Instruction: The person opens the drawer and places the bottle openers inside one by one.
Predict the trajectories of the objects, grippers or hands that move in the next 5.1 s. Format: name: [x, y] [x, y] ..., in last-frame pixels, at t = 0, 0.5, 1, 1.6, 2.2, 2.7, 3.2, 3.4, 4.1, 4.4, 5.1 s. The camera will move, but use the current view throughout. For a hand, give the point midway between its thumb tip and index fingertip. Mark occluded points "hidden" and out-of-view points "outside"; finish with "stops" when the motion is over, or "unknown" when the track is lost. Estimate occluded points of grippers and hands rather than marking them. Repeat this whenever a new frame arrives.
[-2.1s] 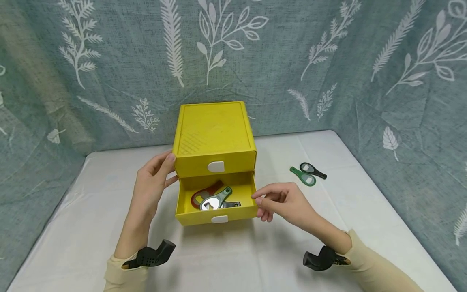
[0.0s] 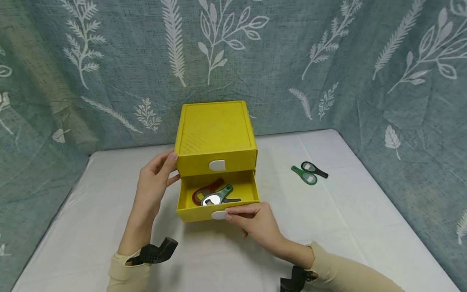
yellow drawer with white handle: [218, 206] [218, 200] [218, 190] [219, 184] stops
right hand: [217, 213] [216, 206] [215, 194] [215, 185] [219, 183] [225, 192] [220, 194] [219, 194] [218, 195] [218, 197] [218, 207]

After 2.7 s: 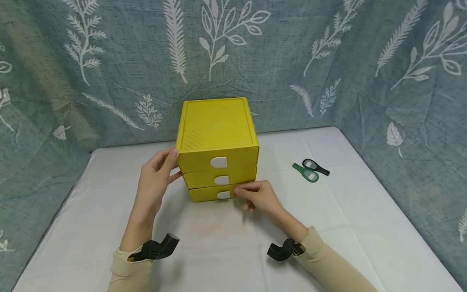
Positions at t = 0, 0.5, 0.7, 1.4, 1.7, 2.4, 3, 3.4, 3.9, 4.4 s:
yellow drawer with white handle: [221, 193] [221, 193] [221, 193] [220, 193] [221, 194] [222, 201] [221, 210] [221, 217] stops
right hand: [226, 189] [222, 191] [221, 191] [219, 192] [219, 194] [220, 204] [220, 217] [221, 225] [224, 231] [231, 232]

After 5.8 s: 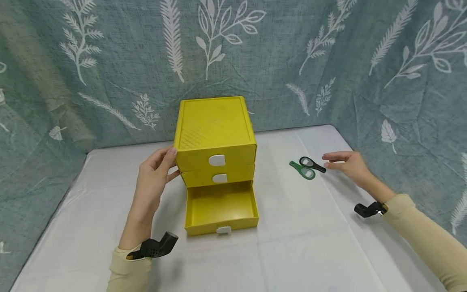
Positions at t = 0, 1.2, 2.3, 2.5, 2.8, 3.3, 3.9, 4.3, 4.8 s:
black bottle opener: [312, 164] [312, 164] [312, 167] [312, 166] [312, 167] [312, 167] [304, 160] [290, 162] [245, 190]
right hand: [311, 160] [307, 166] [306, 166] [306, 166] [306, 166] [305, 167] [299, 161] [286, 166] [247, 190]

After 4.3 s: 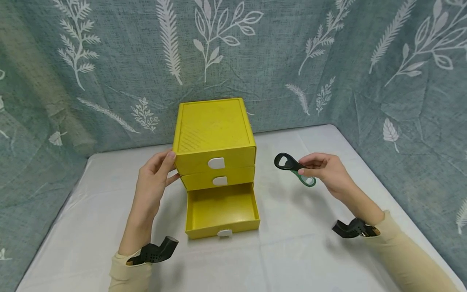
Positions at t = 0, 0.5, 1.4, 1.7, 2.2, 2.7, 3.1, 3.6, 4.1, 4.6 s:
black bottle opener: [290, 164] [245, 192] [212, 216] stops
green bottle opener: [305, 178] [305, 178] [305, 178] [305, 178] [305, 178] [305, 178] [303, 177] [301, 178] [299, 180] [296, 185]
right hand: [287, 167] [247, 192] [239, 192] [262, 174] [288, 164] [290, 172] [292, 175] [291, 177] [289, 180] [286, 180]

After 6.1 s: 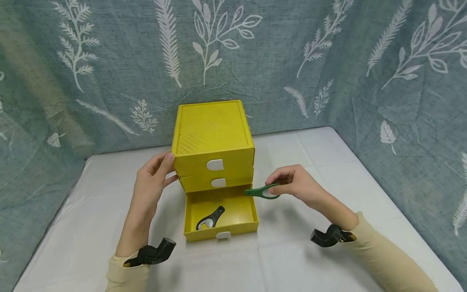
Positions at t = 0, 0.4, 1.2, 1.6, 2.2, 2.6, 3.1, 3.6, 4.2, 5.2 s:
black bottle opener: [211, 218] [211, 218] [211, 218] [211, 218] [211, 218] [211, 218] [211, 218] [210, 215] [210, 206] hidden
green bottle opener: [263, 192] [243, 195] [236, 212] [236, 212] [236, 212] [236, 212] [236, 212] [236, 209] [235, 201] hidden
yellow drawer with white handle: [221, 221] [221, 221] [221, 221] [221, 221] [221, 221] [221, 220] [221, 220] [221, 217] [220, 211] [219, 203]
right hand: [257, 187] [238, 190] [232, 189] [233, 208] [224, 233] [221, 236] [219, 232] [218, 227] [216, 217] [215, 204]

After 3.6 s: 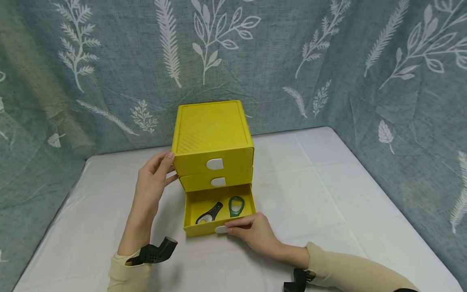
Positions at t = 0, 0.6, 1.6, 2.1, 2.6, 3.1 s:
yellow drawer with white handle: [220, 217] [220, 210] [219, 202] [218, 198] stops
right hand: [218, 226] [216, 216] [215, 203] [215, 197] stops

